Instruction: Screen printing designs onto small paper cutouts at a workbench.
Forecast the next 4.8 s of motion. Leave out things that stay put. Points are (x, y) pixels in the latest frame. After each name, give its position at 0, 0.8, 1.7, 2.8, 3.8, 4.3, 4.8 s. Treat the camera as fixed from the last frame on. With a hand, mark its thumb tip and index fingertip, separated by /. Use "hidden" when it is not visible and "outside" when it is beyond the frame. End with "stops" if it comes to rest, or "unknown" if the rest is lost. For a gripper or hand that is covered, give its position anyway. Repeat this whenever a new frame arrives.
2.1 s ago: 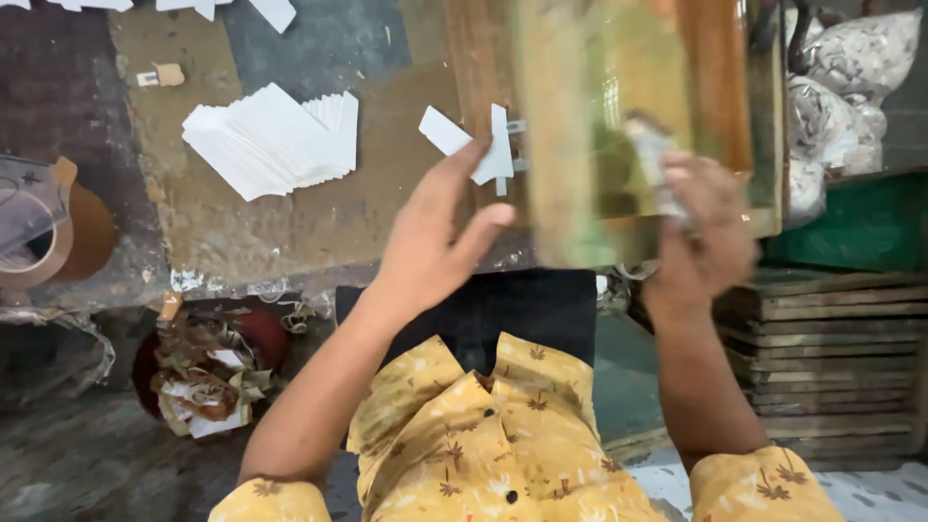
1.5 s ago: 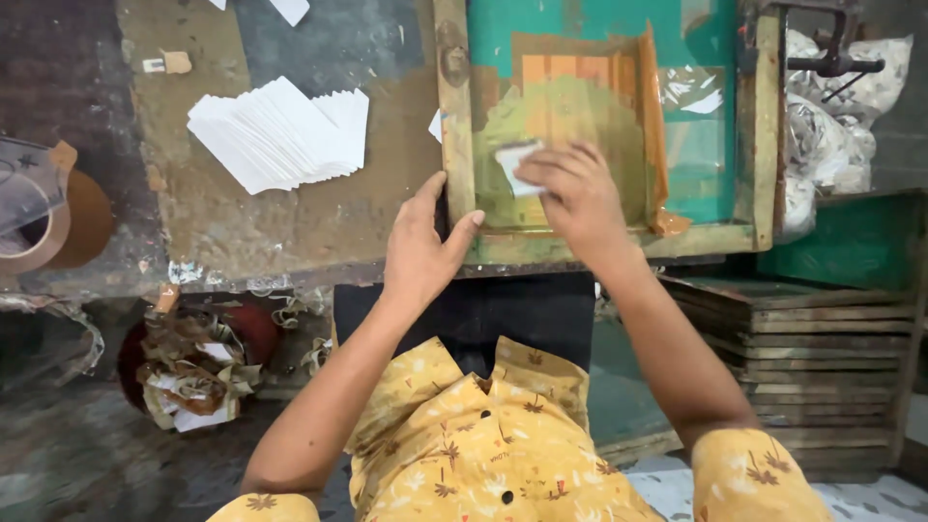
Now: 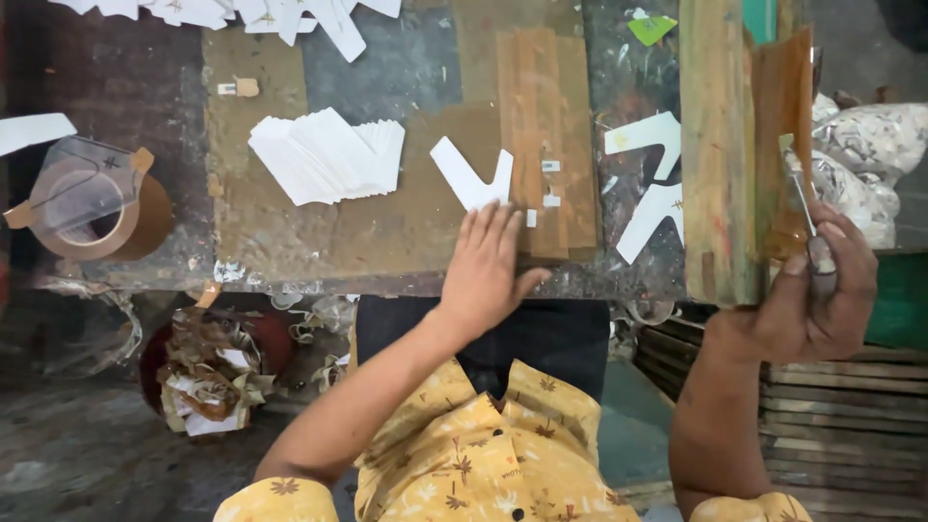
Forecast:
wooden screen printing frame with green mesh: (742, 145) (688, 153) (622, 143) (738, 160) (740, 160) (748, 169) (751, 171)
small white squeegee: (805, 206) (696, 205) (541, 239) (791, 201) (790, 206) (801, 206) (803, 205)
white V-shaped paper cutout: (476, 183) (515, 173) (515, 173) hidden hidden hidden hidden
white V-shaped paper cutout: hidden hidden hidden (464, 187) (399, 136) (460, 182) (510, 177)
white V-shaped paper cutout: hidden hidden hidden (474, 176) (404, 120) (406, 143) (406, 143)
left hand: (541, 274)/(512, 211) (543, 237)/(521, 164) (500, 239)/(460, 188) (551, 258)/(519, 193) (431, 153)/(436, 124) (532, 241)/(503, 175) (570, 284)/(549, 205)
right hand: (808, 261)/(825, 227) (708, 220)/(715, 204) (566, 268)/(546, 244) (796, 252)/(818, 226) (798, 253)/(820, 228) (813, 257)/(829, 229) (813, 253)/(830, 227)

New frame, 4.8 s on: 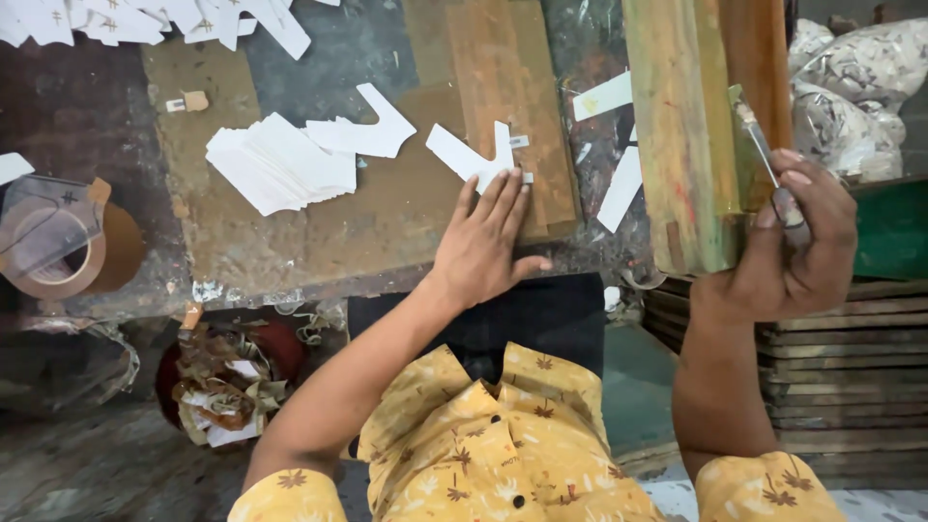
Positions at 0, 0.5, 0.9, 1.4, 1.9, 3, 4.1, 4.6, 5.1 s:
wooden screen printing frame with green mesh: (710, 128) (583, 118) (586, 119) (640, 93) (712, 95) (603, 115) (630, 124) (724, 120) (714, 116)
small white squeegee: (766, 157) (529, 236) (502, 196) (663, 206) (771, 185) (573, 189) (656, 188) (780, 176) (768, 159)
white V-shaped paper cutout: (478, 160) (421, 140) (421, 140) (481, 185) hidden hidden hidden hidden hidden
white V-shaped paper cutout: (371, 130) (371, 130) (371, 130) (371, 130) (383, 125) (431, 145) (462, 173) hidden hidden
left hand: (550, 262)/(520, 184) (470, 207)/(432, 170) (465, 222)/(424, 180) (475, 176)/(452, 140) (420, 127)/(350, 76) (484, 218)/(456, 145) (449, 166)/(429, 130) (407, 192)/(344, 149) (363, 175)/(351, 155)
right hand: (780, 206)/(795, 177) (556, 261)/(532, 238) (527, 229)/(499, 203) (670, 242)/(675, 214) (777, 235)/(791, 205) (599, 214)/(582, 190) (672, 222)/(671, 200) (783, 229)/(803, 200) (773, 218)/(794, 180)

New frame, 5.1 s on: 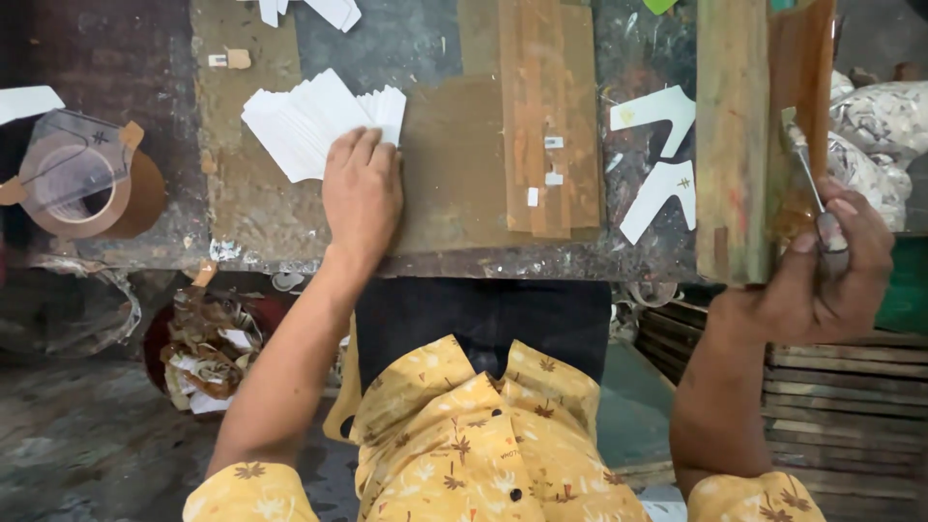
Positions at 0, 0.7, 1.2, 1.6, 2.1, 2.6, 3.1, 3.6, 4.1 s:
wooden screen printing frame with green mesh: (763, 133) (760, 151) (667, 126) (619, 132) (629, 127) (728, 138) (737, 136) (750, 143) (739, 149)
small white squeegee: (812, 180) (810, 179) (648, 188) (535, 199) (543, 223) (776, 206) (780, 193) (794, 188) (781, 201)
white V-shaped paper cutout: (371, 122) (483, 137) (457, 134) (457, 134) (457, 134) (470, 98) hidden hidden hidden
white V-shaped paper cutout: hidden hidden hidden hidden hidden hidden hidden (481, 154) (509, 158)
left hand: (394, 160)/(385, 139) (552, 213)/(526, 143) (537, 206)/(518, 133) (494, 218)/(451, 174) (498, 213)/(463, 164) (441, 117)/(420, 91) (494, 221)/(441, 163) (555, 241)/(518, 167) (567, 269)/(547, 192)
right hand: (811, 238)/(837, 203) (817, 233)/(842, 204) (665, 211)/(658, 194) (561, 220)/(544, 198) (571, 248)/(550, 225) (776, 246)/(791, 226) (783, 234)/(805, 208) (802, 232)/(820, 206) (785, 234)/(802, 213)

